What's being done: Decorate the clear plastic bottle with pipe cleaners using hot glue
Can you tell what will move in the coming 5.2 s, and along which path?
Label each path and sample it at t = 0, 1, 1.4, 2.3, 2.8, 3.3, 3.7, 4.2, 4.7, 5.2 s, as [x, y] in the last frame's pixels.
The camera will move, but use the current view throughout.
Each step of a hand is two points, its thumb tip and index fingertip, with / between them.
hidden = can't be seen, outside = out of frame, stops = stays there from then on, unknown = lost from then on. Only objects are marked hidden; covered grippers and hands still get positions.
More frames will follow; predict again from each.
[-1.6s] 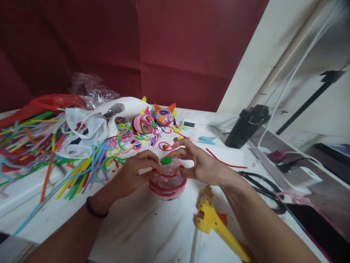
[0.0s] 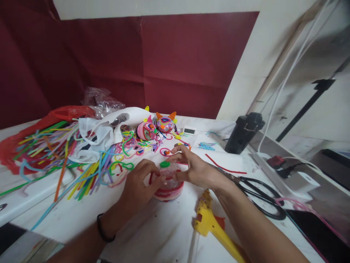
left hand: [160, 174]/[159, 176] [167, 174]/[170, 160] [164, 166]/[172, 160] [158, 170]/[167, 159] [159, 171]/[168, 159] [160, 172]/[169, 164] [160, 172]/[169, 163] [160, 172]/[168, 164] [159, 166]/[167, 162] [157, 189]/[168, 163]
right hand: [174, 179]/[173, 156] [177, 175]/[176, 157] [179, 174]/[178, 156] [175, 173]/[177, 155] [176, 174]/[177, 157] [178, 177]/[178, 158] [179, 179]/[180, 161] [187, 181]/[187, 166] [211, 221]/[204, 205] [174, 204]/[167, 188]

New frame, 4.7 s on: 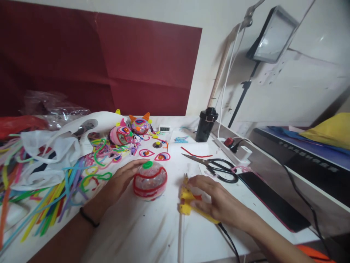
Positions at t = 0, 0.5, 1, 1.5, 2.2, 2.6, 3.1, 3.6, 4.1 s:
yellow hot glue gun: [191, 202] [191, 202] [191, 202] [191, 202] [190, 202] [202, 206] [190, 209] [185, 206] [185, 206]
left hand: [140, 168]/[147, 162] [141, 191]/[148, 163] [141, 176]/[149, 163] [145, 178]/[149, 164] [143, 177]/[142, 176] [142, 180]/[141, 179] [145, 199]/[146, 179] [148, 202]/[149, 177] [150, 199]/[151, 179]
right hand: [192, 202]/[185, 190] [159, 199]/[150, 186] [155, 201]/[143, 189] [182, 204]/[172, 184] [196, 209]/[188, 193] [209, 213]/[202, 198] [197, 215]/[192, 202] [164, 188]/[156, 185] [156, 182]/[147, 183]

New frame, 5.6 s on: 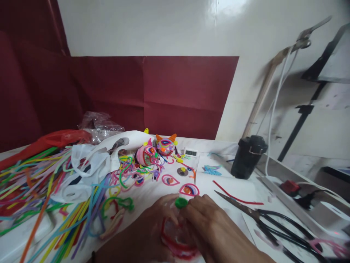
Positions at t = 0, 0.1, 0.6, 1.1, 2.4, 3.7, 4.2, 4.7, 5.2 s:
yellow hot glue gun: outside outside outside outside outside [232, 222] [220, 218] [216, 212] [215, 209]
left hand: outside/[183, 225] outside/[182, 225] outside/[183, 223] [179, 257]/[182, 224] [173, 250]/[178, 212] [175, 261]/[176, 216] [176, 262]/[175, 217] [177, 261]/[174, 219] [177, 260]/[175, 218]
right hand: [186, 222]/[180, 227] [189, 224]/[180, 226] [195, 223]/[187, 227] [201, 223]/[195, 214] outside [242, 231]/[230, 215] [230, 225]/[219, 213] [227, 218]/[211, 207] [226, 214]/[213, 208]

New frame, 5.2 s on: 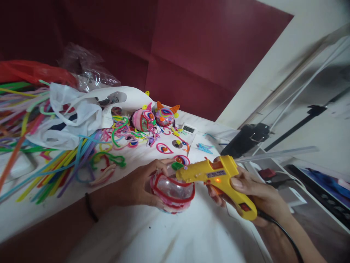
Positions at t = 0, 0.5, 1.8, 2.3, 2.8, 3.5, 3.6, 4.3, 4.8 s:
yellow hot glue gun: [220, 177] [222, 177] [231, 180] [266, 205] [215, 243] [210, 243] stops
left hand: [164, 211]/[167, 179] [164, 212]/[167, 179] [163, 210]/[167, 177] [162, 210]/[169, 176] [162, 208]/[167, 177] [163, 206]/[169, 176] [163, 206]/[170, 177] [165, 208]/[169, 176] [170, 179]/[171, 162]
right hand: [231, 183]/[212, 176] [233, 182]/[213, 169] [243, 186]/[225, 182] [282, 226]/[252, 198] [225, 260]/[218, 242] [179, 179]/[180, 173] [180, 179]/[180, 172] [175, 179]/[178, 165] [176, 180]/[178, 165]

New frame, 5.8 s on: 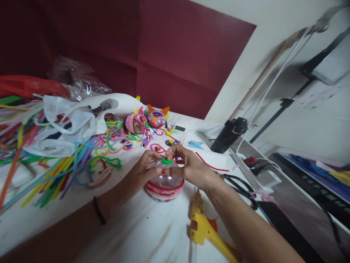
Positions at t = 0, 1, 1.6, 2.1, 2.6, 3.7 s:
left hand: [162, 169]/[161, 159] [165, 167]/[162, 158] [165, 163]/[165, 153] [173, 171]/[169, 154] [173, 171]/[169, 154] [168, 173]/[168, 155]
right hand: [167, 173]/[168, 157] [175, 175]/[173, 156] [167, 172]/[169, 154] stops

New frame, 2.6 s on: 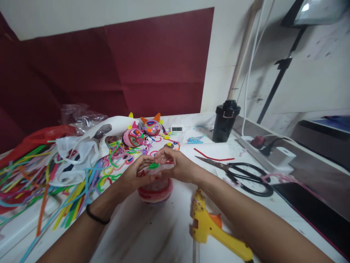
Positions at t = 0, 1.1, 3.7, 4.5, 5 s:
clear round plastic bottle with green cap and red trim: [155, 185] [153, 187] [150, 190] stops
yellow hot glue gun: [205, 223] [205, 223] [174, 245] [166, 236] [166, 236]
left hand: [158, 176]/[156, 161] [153, 180]/[154, 163] [145, 177]/[157, 169] [147, 178]/[158, 170] [148, 177]/[157, 169]
right hand: [156, 178]/[156, 160] [157, 179]/[154, 159] outside/[165, 244] [166, 256]/[164, 236] outside/[168, 242]

